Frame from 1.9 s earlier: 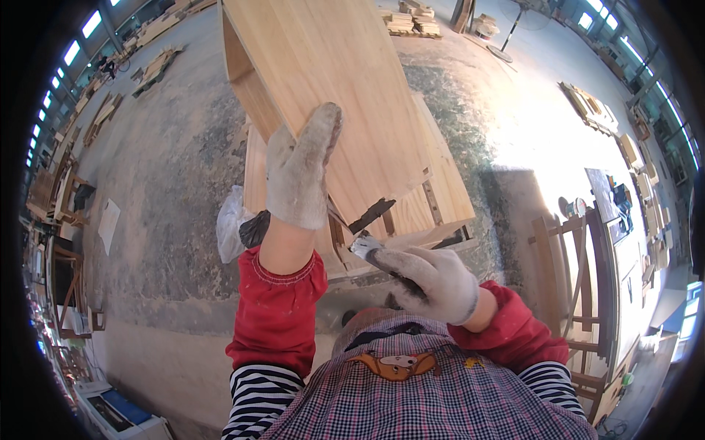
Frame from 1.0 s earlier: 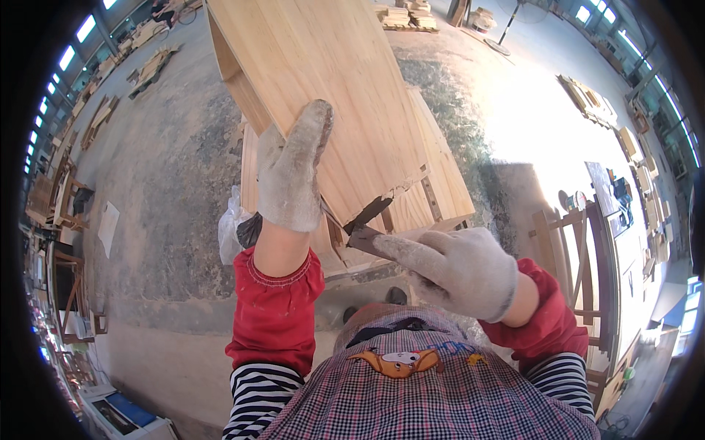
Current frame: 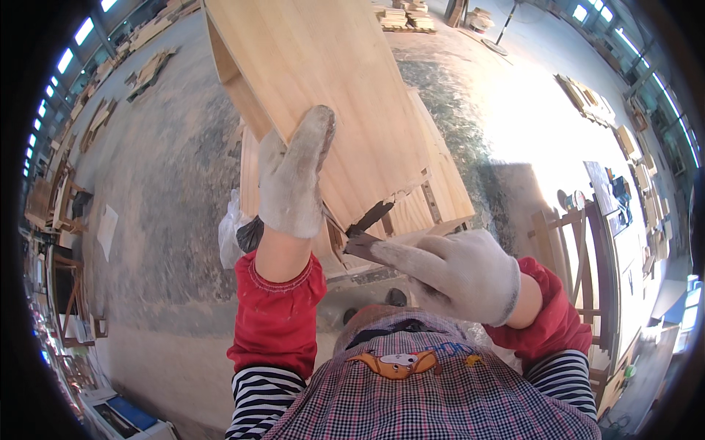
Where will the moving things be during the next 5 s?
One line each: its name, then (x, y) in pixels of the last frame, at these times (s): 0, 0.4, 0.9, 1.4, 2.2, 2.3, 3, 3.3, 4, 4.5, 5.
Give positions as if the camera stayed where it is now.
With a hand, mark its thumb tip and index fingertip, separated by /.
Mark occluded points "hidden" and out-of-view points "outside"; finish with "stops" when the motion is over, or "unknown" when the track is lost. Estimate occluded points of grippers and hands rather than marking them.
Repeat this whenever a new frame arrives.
light wooden drawer box: (315, 97) (321, 95) (317, 93) (316, 95) (313, 91) (301, 92) (298, 86) (310, 95) stops
metal putty knife: (366, 247) (442, 185) (393, 213) (403, 203) (408, 190) (405, 196) (377, 221) (372, 243) (441, 189) (426, 191) (432, 171)
left hand: (318, 125)/(317, 103) (325, 132)/(308, 95) (336, 162)/(299, 107) (327, 156)/(294, 103) (319, 159)/(287, 111) (314, 163)/(277, 116) (321, 167)/(269, 111) (316, 149)/(287, 102) (330, 166)/(291, 116) (323, 169)/(281, 122) (297, 162)/(274, 102)
right hand: (417, 281)/(383, 243) (484, 209)/(449, 182) (423, 259)/(405, 212) (430, 252)/(414, 208) (427, 231)/(416, 197) (428, 235)/(418, 201) (408, 259)/(394, 224) (416, 277)/(389, 234) (481, 214)/(453, 182) (455, 230)/(440, 195) (453, 208)/(445, 177)

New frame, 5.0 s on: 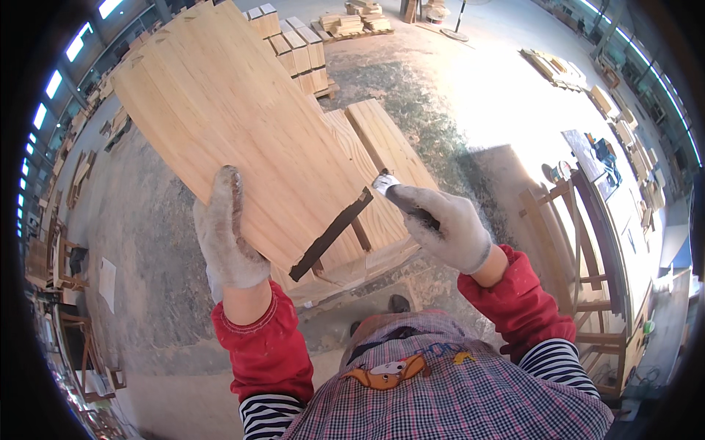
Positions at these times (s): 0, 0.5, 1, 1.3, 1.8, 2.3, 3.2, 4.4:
light wooden drawer box: (242, 141) (243, 142) (243, 145) (254, 150) (252, 157) (254, 156) (251, 141) (282, 164)
metal putty knife: (388, 186) (383, 202) (391, 201) (359, 269) (328, 289) (328, 301) (417, 180) (241, 196)
left hand: (243, 212)/(214, 156) (282, 208)/(224, 171) (278, 207)/(227, 166) (275, 204)/(232, 164) (240, 177)/(243, 152) (246, 164)/(257, 144) (273, 197)/(253, 166) (330, 255)/(339, 234)
right hand: (417, 218)/(402, 189) (430, 234)/(406, 203) (429, 221)/(401, 199) (401, 291)/(368, 270) (375, 313)/(341, 286) (383, 314)/(343, 286) (463, 194)/(429, 173) (318, 264)/(264, 204)

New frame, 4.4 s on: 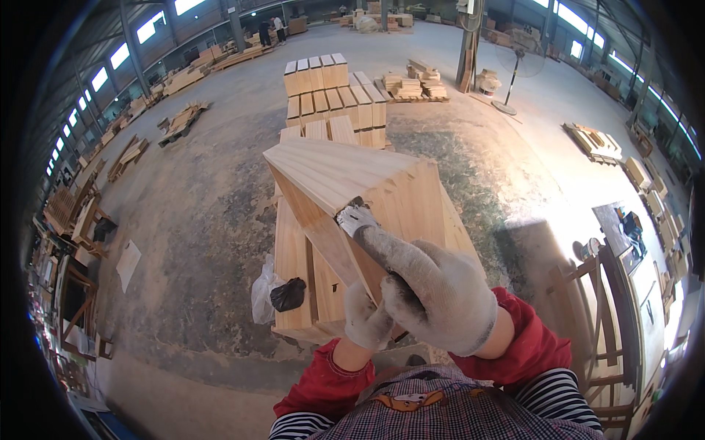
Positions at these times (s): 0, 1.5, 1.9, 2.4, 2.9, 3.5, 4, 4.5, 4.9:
light wooden drawer box: (369, 209) (370, 213) (371, 214) (368, 217) (368, 218) (364, 219) stops
metal putty knife: (357, 222) (382, 221) (367, 245) (376, 247) (390, 229) (413, 187) (395, 219) (411, 202) (389, 233)
left hand: (394, 288)/(402, 273) (405, 297)/(408, 288) (401, 299)/(406, 285) (402, 298)/(410, 287) (399, 294)/(409, 285) (399, 295)/(404, 292) (396, 298)/(403, 297) (392, 298)/(397, 292) (392, 297)/(399, 292)
right hand: (400, 283)/(376, 232) (424, 277)/(402, 226) (407, 302)/(383, 251) (410, 296)/(391, 251) (421, 287)/(406, 241) (441, 247)/(426, 200) (458, 241)/(414, 215) (451, 237)/(429, 200) (450, 262)/(416, 227)

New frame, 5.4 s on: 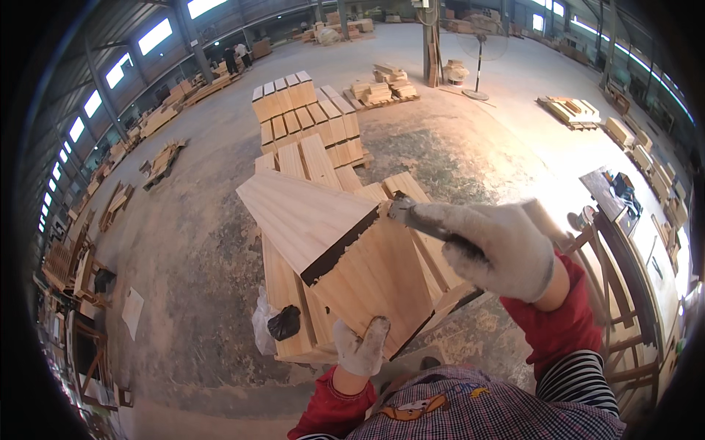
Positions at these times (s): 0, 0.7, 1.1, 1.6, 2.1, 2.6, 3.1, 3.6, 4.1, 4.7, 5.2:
metal putty knife: (404, 210) (385, 231) (383, 232) (366, 258) (375, 249) (343, 280) (332, 291) (390, 217) (345, 269) (390, 219) (372, 241)
left hand: (377, 318)/(381, 308) (379, 318)/(381, 304) (378, 318)/(382, 302) (381, 318)/(387, 305) (383, 316)/(388, 311) (381, 318)/(389, 313) (382, 323)/(389, 309) (377, 318)/(381, 313) (377, 325)/(366, 301) (373, 323)/(367, 302) (370, 321)/(369, 309)
right hand: (456, 245)/(425, 209) (423, 278)/(402, 235) (412, 278)/(399, 237) (397, 303)/(383, 267) (403, 290)/(389, 255) (381, 320)/(362, 285) (379, 327)/(348, 291) (450, 228)/(407, 209) (411, 277)/(364, 259) (433, 247)/(403, 218) (437, 263)/(389, 242)

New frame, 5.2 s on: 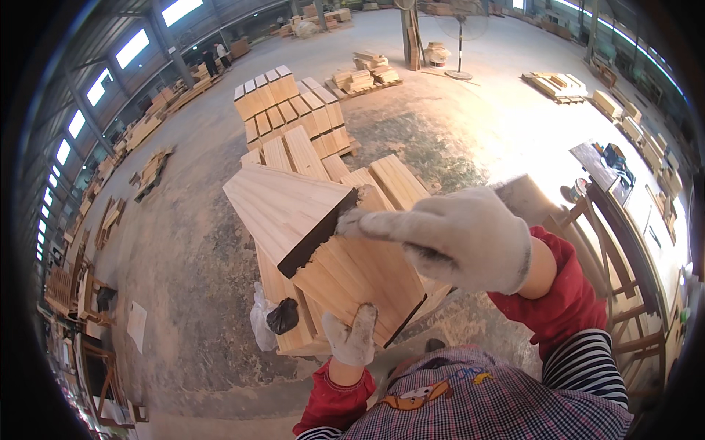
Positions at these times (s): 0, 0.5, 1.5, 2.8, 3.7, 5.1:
light wooden drawer box: (323, 242) (322, 244) (353, 249) (399, 261) (558, 273) (490, 163)
metal putty knife: (352, 223) (368, 191) (435, 169) hidden hidden (546, 192)
left hand: (364, 307)/(362, 295) (366, 309)/(359, 296) (416, 317)/(413, 303) (493, 357)/(499, 310) (594, 339)/(599, 318) (483, 163)/(482, 165)
right hand: (422, 241)/(370, 222) (422, 208)/(387, 187) (467, 195)/(441, 153) (513, 300)/(509, 297) (578, 361)/(572, 360) (544, 186)/(542, 188)

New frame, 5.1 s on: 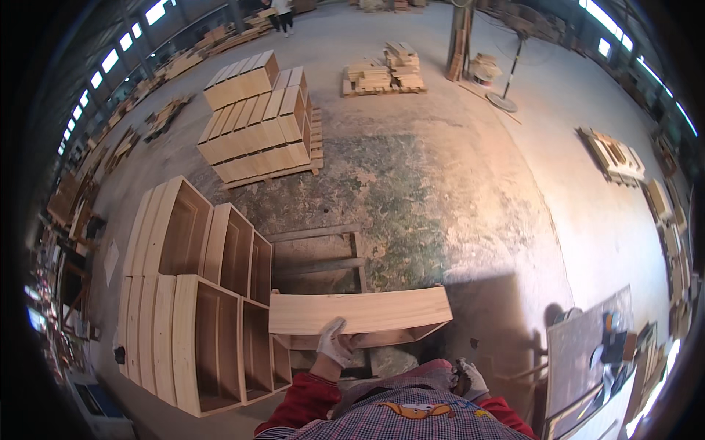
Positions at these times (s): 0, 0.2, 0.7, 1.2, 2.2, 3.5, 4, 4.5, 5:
light wooden drawer box: (359, 319) (362, 282) (374, 168) (352, 93) (290, 66) (277, 74) stops
metal putty knife: (460, 372) (488, 308) (406, 152) (376, 80) (301, 53) (283, 63) stops
left hand: (340, 319)/(348, 314) (345, 283)/(353, 282) (368, 174)/(378, 176) (354, 96)/(360, 100) (253, 92)/(253, 96) (257, 81)/(257, 86) stops
right hand: (463, 362)/(461, 361) (488, 296)/(484, 293) (400, 163)/(387, 162) (368, 85)/(363, 84) (296, 58)/(294, 58) (280, 67)/(278, 68) stops

